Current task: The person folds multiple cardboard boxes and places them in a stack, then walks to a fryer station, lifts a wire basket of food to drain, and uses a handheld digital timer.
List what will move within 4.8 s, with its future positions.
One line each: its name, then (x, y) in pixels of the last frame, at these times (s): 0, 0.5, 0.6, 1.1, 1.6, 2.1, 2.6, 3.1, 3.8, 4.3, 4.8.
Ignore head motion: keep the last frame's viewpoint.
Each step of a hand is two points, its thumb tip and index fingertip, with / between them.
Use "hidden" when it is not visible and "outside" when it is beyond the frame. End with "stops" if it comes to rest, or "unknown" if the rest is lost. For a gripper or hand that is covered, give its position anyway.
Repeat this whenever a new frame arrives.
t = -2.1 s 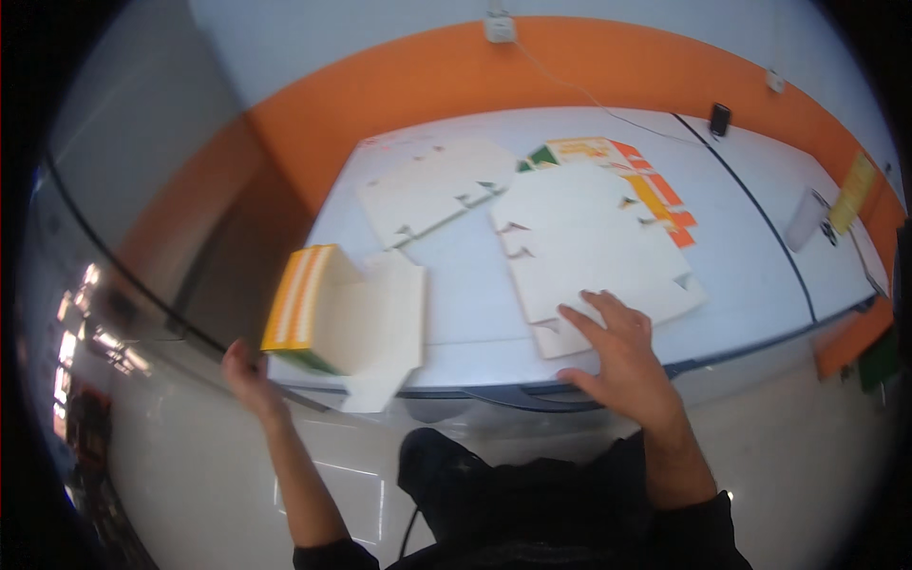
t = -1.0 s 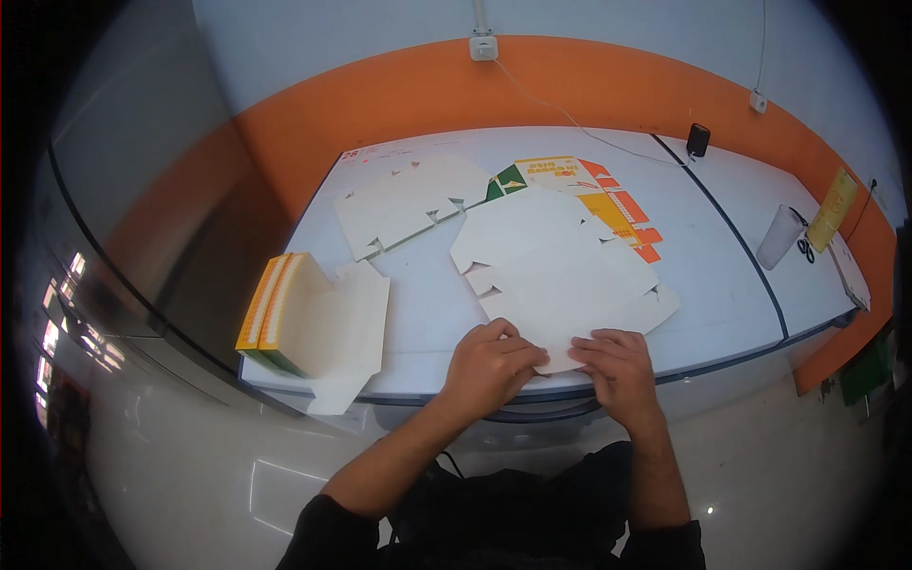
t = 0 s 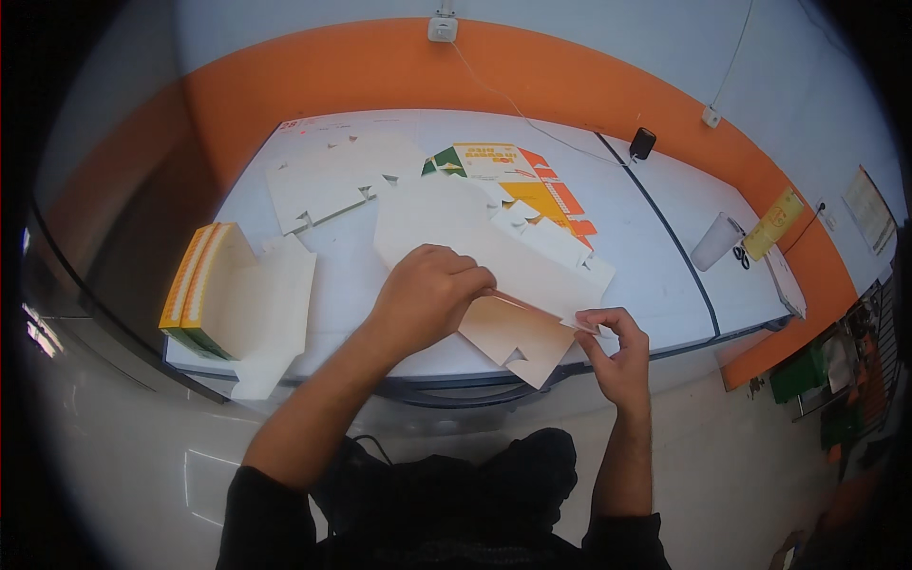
yellow, orange and green cardboard box: (477, 256) (493, 288) (500, 290) (494, 290) (484, 282) (485, 282) (485, 275) (572, 234) (558, 232) (570, 238) (528, 268)
left hand: (477, 292)/(483, 287) (498, 322)/(498, 320) (512, 321)/(510, 319) (540, 335)/(549, 327) (543, 343)/(548, 328) (539, 342)/(547, 328) (557, 328)/(558, 315) (585, 261)/(572, 246) (554, 231)/(559, 202) (600, 294)/(599, 277) (511, 303)/(523, 270)
right hand: (583, 330)/(589, 320) (586, 352)/(590, 338) (591, 358)/(601, 343) (577, 339)/(584, 316) (582, 328)/(583, 315) (563, 331)/(563, 313) (549, 345)/(570, 309) (552, 349)/(587, 313) (551, 359)/(578, 325) (619, 355)/(655, 303) (585, 390)/(584, 368)

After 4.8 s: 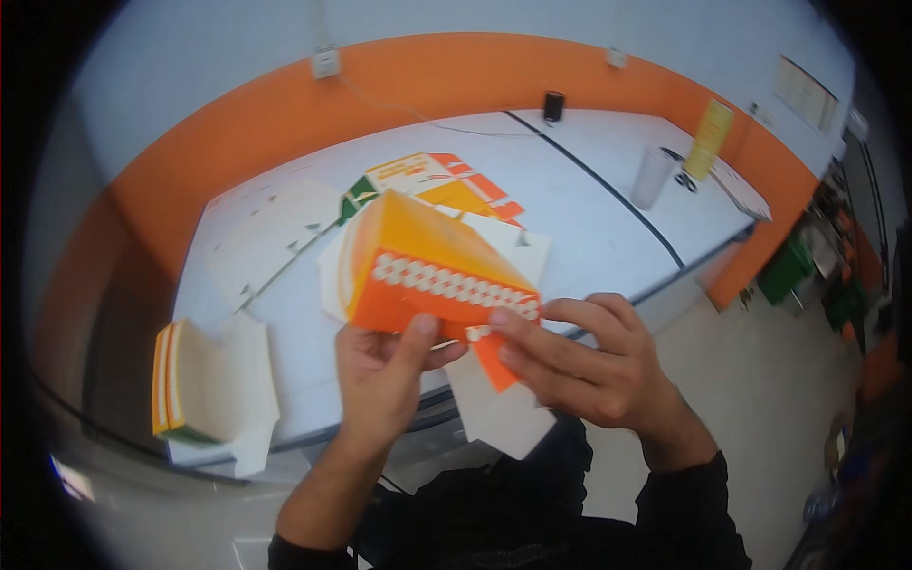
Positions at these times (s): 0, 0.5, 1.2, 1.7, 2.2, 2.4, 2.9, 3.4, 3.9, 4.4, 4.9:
yellow, orange and green cardboard box: (435, 278) (459, 282) (450, 280) (464, 264) (372, 198) (390, 208) (382, 210) (383, 209) (376, 211) stops
translucent plastic cup: (653, 177) (653, 177) (653, 177) (653, 177) (653, 177) (653, 177) (636, 171) (639, 214) (645, 367) stops
left hand: (423, 318)/(428, 282) (436, 329)/(432, 288) (471, 336)/(471, 302) (507, 340)/(502, 302) (405, 278)/(414, 264) (406, 285)/(415, 272) stops
right hand: (533, 376)/(520, 357) (526, 372)/(513, 350) (527, 376)/(518, 357) (531, 349)/(534, 316) (631, 192)/(668, 181) (640, 173)/(679, 175) (622, 166)/(656, 156) (602, 232)/(644, 174) (579, 386)/(657, 276) (645, 415)/(737, 337) (685, 417)/(752, 365)

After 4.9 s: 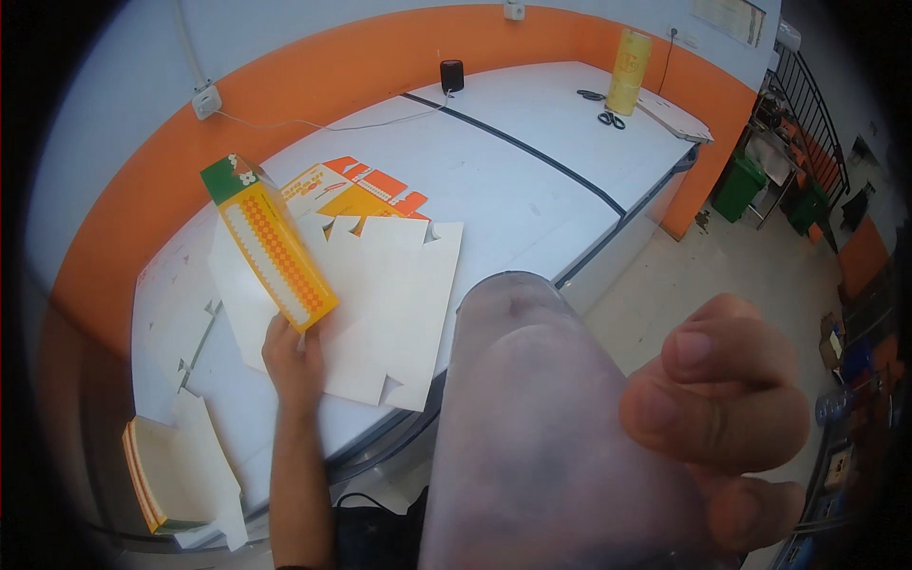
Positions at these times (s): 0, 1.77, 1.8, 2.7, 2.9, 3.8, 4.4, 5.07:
yellow, orange and green cardboard box: (264, 256) (265, 253) (265, 253) (275, 262) (278, 260) (245, 282) (251, 332) (285, 369)
translucent plastic cup: (549, 435) (573, 400) (573, 398) (536, 165) stops
left hand: (313, 324)/(312, 305) (312, 326)/(313, 311) (311, 326)/(312, 311) (323, 326)/(322, 314) (327, 326)/(328, 313) (337, 351)/(308, 283) (253, 344)/(225, 295) (330, 395)/(275, 348)
right hand: (602, 529)/(711, 487) (517, 387)/(703, 416) (524, 383)/(716, 405) (519, 156)/(567, 136) (528, 148)/(576, 129) (340, 244)/(302, 207) (363, 403)/(322, 392) (346, 421)/(307, 398)

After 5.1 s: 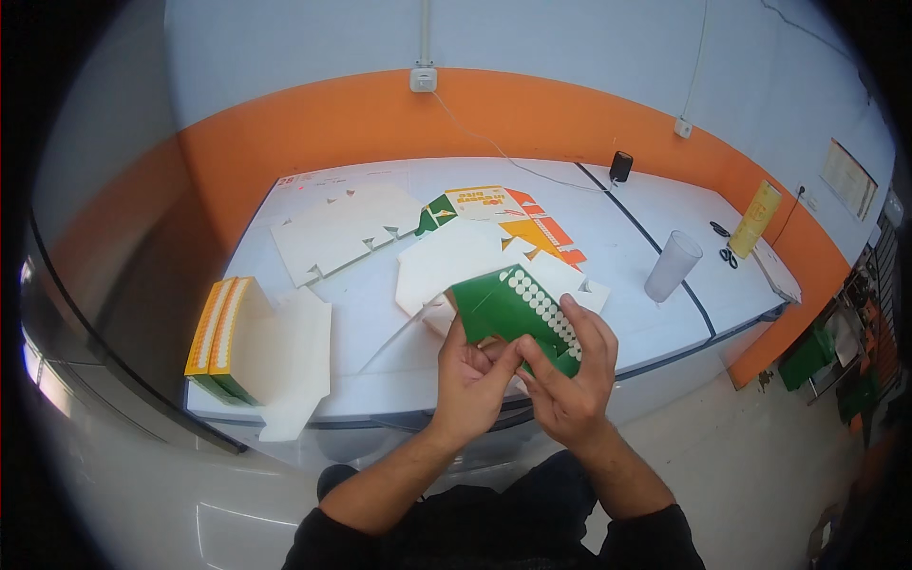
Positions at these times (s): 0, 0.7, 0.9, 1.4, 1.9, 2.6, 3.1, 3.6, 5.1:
yellow, orange and green cardboard box: (499, 313) (506, 329) (501, 328) (535, 338) (563, 317) (532, 321) (519, 315) (527, 311) (343, 312)
left hand: (520, 348)/(498, 296) (516, 368)/(511, 332) (526, 364)/(523, 330) (507, 391)/(519, 367) (536, 383)/(542, 361) (535, 383)/(537, 346) (536, 375)/(535, 350) (544, 363)/(543, 351) (228, 378)/(195, 352)
right hand: (515, 373)/(517, 338) (521, 382)/(542, 334) (522, 388)/(542, 340) (568, 356)/(554, 323) (569, 351)/(580, 316) (569, 367)/(551, 348) (570, 373)/(550, 358) (569, 354)/(560, 345) (372, 386)/(399, 332)

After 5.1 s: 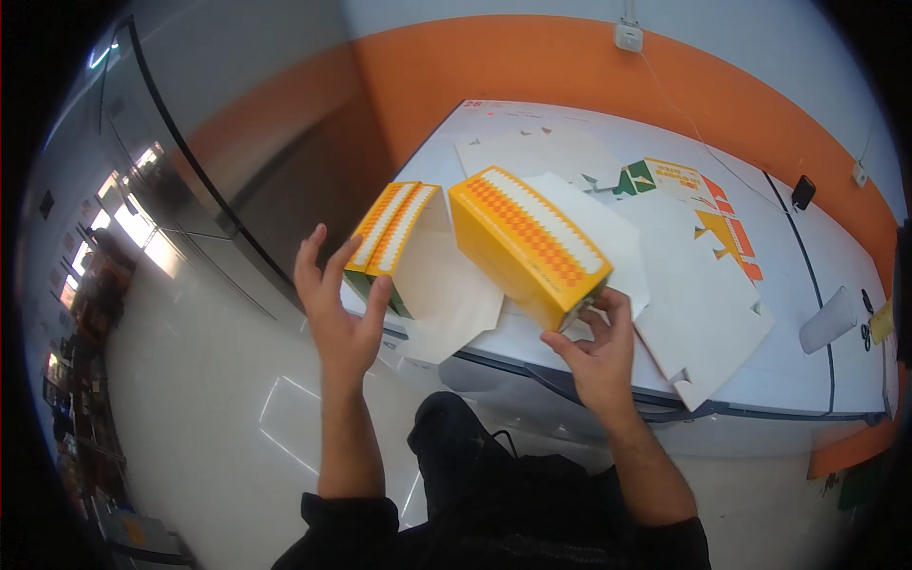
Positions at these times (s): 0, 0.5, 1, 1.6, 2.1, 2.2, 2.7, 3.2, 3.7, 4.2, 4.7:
yellow, orange and green cardboard box: (539, 249) (496, 253) (501, 261) (503, 265) (499, 265) (496, 265) (489, 263) (486, 265) (500, 266) (501, 253) (502, 248)
nested stack of folded yellow boxes: (406, 254) (398, 245) (412, 254) (430, 261) (424, 258) (423, 258) (421, 254) (413, 248) (431, 234) (442, 222) (446, 216)
left hand: (388, 282)/(358, 247) (421, 289)/(381, 252) (438, 299)/(403, 264) (457, 321)/(427, 279) (451, 316)/(425, 277) (448, 314)/(424, 276) (452, 314)/(422, 276) (443, 311)/(418, 271) (436, 309)/(419, 261) (441, 302)/(421, 297) (446, 296)/(431, 301)
right hand: (544, 335)/(589, 289) (506, 315)/(527, 285) (524, 333)/(545, 267) (493, 322)/(495, 279) (478, 320)/(480, 266) (475, 319)/(480, 266) (466, 315)/(473, 259) (478, 330)/(490, 324) (471, 336)/(482, 331) (473, 320)/(476, 315) (473, 317)/(475, 312)

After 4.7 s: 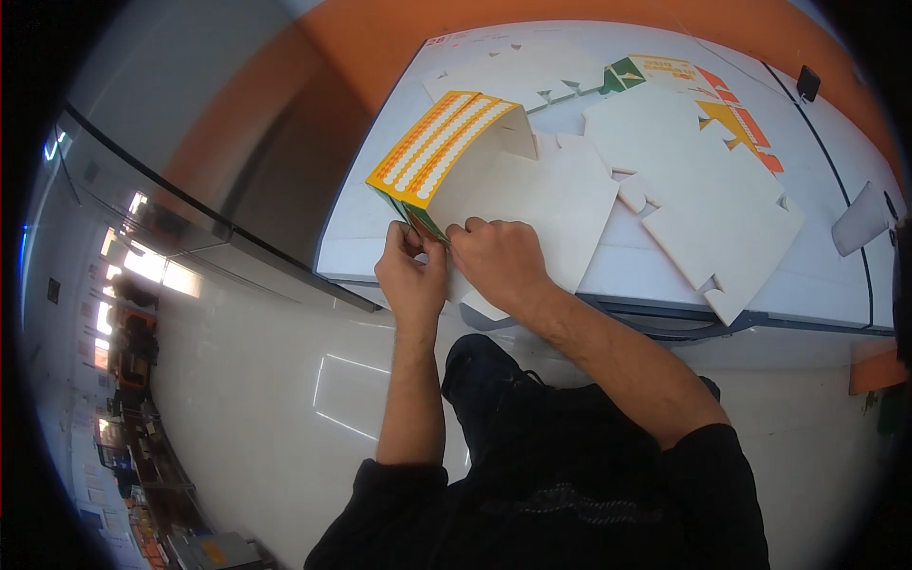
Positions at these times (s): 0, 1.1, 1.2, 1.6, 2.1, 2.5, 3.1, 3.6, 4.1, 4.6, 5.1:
yellow, orange and green cardboard box: (482, 174) (484, 198) (484, 196) (499, 198) (501, 196) (504, 199) (503, 201) (483, 195) (416, 191) (404, 190) (404, 190)
nested stack of folded yellow boxes: (423, 157) (411, 224) (405, 226) (427, 223) (432, 222) (433, 221) (435, 220) (410, 215) (358, 195) (349, 173) (349, 173)
left hand: (434, 238)/(418, 247) (461, 306)/(423, 229) (417, 309)/(387, 201) (467, 311)/(424, 205) (456, 294)/(428, 211) (458, 299)/(424, 211) (455, 262)/(426, 195) (433, 283)/(364, 230) (439, 286)/(421, 259) (456, 281)/(451, 265) (424, 283)/(421, 272)
right hand: (468, 254)/(469, 248) (497, 227)/(475, 207) (525, 185)/(476, 194) (470, 160)/(453, 183) (475, 165)/(458, 179) (474, 166)/(457, 180) (474, 166)/(459, 177) (457, 154)/(437, 173) (428, 158)/(419, 167) (530, 258)/(517, 228) (723, 333)/(729, 289)

